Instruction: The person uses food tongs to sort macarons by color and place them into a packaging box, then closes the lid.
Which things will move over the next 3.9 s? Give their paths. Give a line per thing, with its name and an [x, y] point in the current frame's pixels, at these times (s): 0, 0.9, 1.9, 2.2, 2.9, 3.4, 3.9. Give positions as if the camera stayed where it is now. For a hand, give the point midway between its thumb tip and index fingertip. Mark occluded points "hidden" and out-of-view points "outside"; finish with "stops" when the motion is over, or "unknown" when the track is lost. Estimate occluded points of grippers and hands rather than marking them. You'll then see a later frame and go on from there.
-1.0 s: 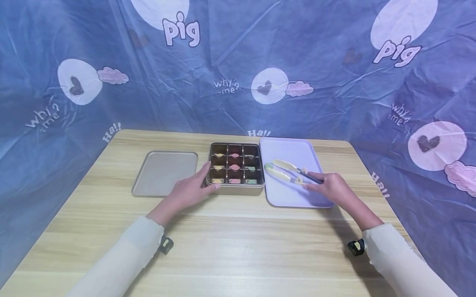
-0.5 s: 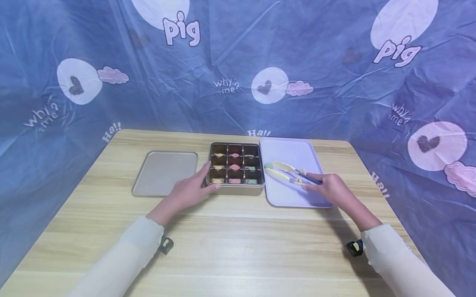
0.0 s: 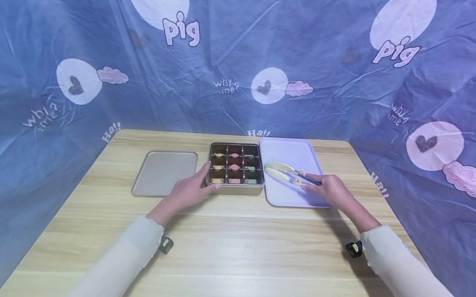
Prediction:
cream food tongs: [295, 176] [299, 167] [279, 158] [279, 158] [280, 159] [286, 160] [308, 160]
green macaron: [268, 167] [271, 155] [252, 147] [252, 147] [250, 156] stops
right hand: [311, 182] [314, 173] [292, 162] [291, 162] [292, 162] [298, 165] [321, 165]

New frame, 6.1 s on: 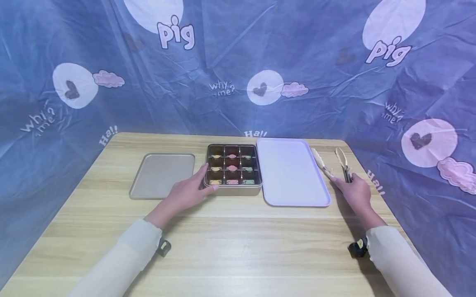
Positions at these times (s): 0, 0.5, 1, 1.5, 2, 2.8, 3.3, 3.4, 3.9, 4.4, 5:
left hand: [216, 175] [211, 173] [191, 175] [155, 178] [138, 183] [132, 189] [133, 190] [133, 190] [132, 190] [129, 191] [124, 193]
right hand: [347, 183] [340, 171] [295, 161] [238, 153] [200, 147] [188, 149] [191, 153] stops

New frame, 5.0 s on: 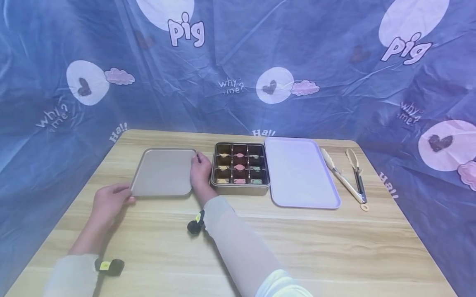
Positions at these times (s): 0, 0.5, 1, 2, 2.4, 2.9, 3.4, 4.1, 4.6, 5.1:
square metal box lid: [164, 172] [160, 170] [172, 162] [232, 158] [243, 157] [245, 158] [246, 155] [249, 139] [250, 137] [252, 142]
left hand: [132, 189] [126, 188] [137, 183] [202, 175] [215, 174] [217, 176] [218, 174] [217, 157] [217, 150] [219, 146]
right hand: [199, 153] [196, 148] [208, 138] [266, 137] [277, 138] [279, 134] [280, 129] [289, 113] [294, 116] [297, 132]

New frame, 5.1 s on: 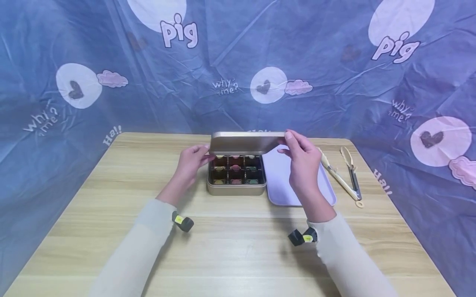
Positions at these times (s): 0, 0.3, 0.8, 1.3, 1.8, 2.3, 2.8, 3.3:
square metal box lid: [247, 142] [245, 148] [241, 154] [240, 159] [237, 160] stops
right hand: [291, 130] [289, 143] [282, 160] [275, 172] [270, 176] [270, 177] stops

